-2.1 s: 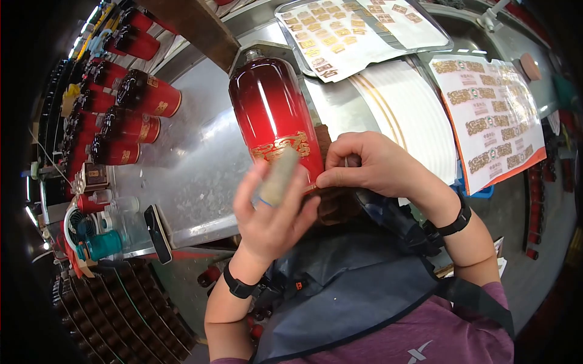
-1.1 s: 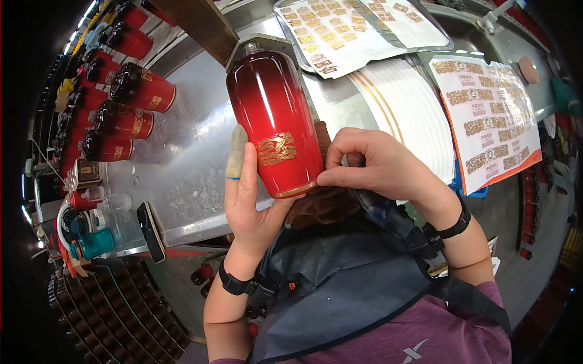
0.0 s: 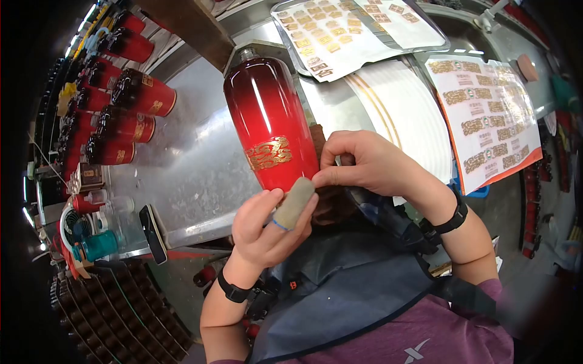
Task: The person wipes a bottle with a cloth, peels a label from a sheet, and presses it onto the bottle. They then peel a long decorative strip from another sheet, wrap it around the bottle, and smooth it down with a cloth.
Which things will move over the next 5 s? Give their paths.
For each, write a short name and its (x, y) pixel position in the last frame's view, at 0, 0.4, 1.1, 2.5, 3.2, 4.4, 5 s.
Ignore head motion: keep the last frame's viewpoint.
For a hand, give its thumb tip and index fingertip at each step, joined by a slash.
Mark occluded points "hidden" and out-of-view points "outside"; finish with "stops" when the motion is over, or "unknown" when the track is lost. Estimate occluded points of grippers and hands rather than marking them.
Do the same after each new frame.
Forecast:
left hand: (294, 211)/(309, 199) (300, 188)/(266, 144) (296, 192)/(245, 151) (292, 185)/(263, 147) (287, 187)/(248, 154) (292, 186)/(246, 145) (288, 186)/(243, 147)
right hand: (316, 184)/(332, 176) (320, 189)/(335, 181) (322, 183)/(333, 178) (323, 186)/(335, 181) (318, 181)/(331, 177) (333, 185)/(343, 182) (323, 180)/(333, 178)

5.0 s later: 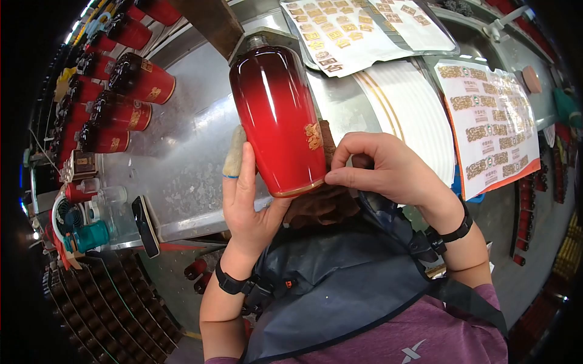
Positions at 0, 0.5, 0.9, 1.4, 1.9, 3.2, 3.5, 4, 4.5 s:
thin gold decorative strip: (302, 190) (301, 190) (300, 190) (300, 190) (302, 190) (311, 184) (314, 183) (311, 183) (309, 185)
left hand: (291, 183)/(248, 140) (289, 182)/(246, 141) (290, 183)/(245, 141) (294, 186)/(244, 142) (288, 187)/(259, 143) (301, 210)/(304, 190) (307, 207)/(307, 186) (306, 207)/(312, 189) (303, 212)/(295, 188)
right hand: (330, 180)/(340, 177) (332, 187)/(343, 182) (329, 182)/(339, 179) (328, 179)/(340, 176) (331, 170)/(319, 138) stops

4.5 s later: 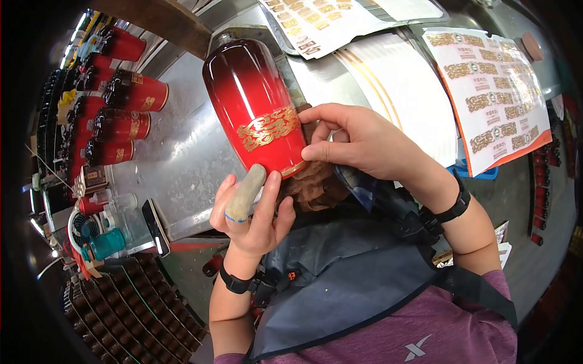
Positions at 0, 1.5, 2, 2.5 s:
thin gold decorative strip: (291, 170) (279, 174) (279, 176) (285, 174)
left hand: (290, 198)/(275, 175) (302, 201)/(309, 183) (291, 191)/(290, 170) (271, 209)/(262, 185)

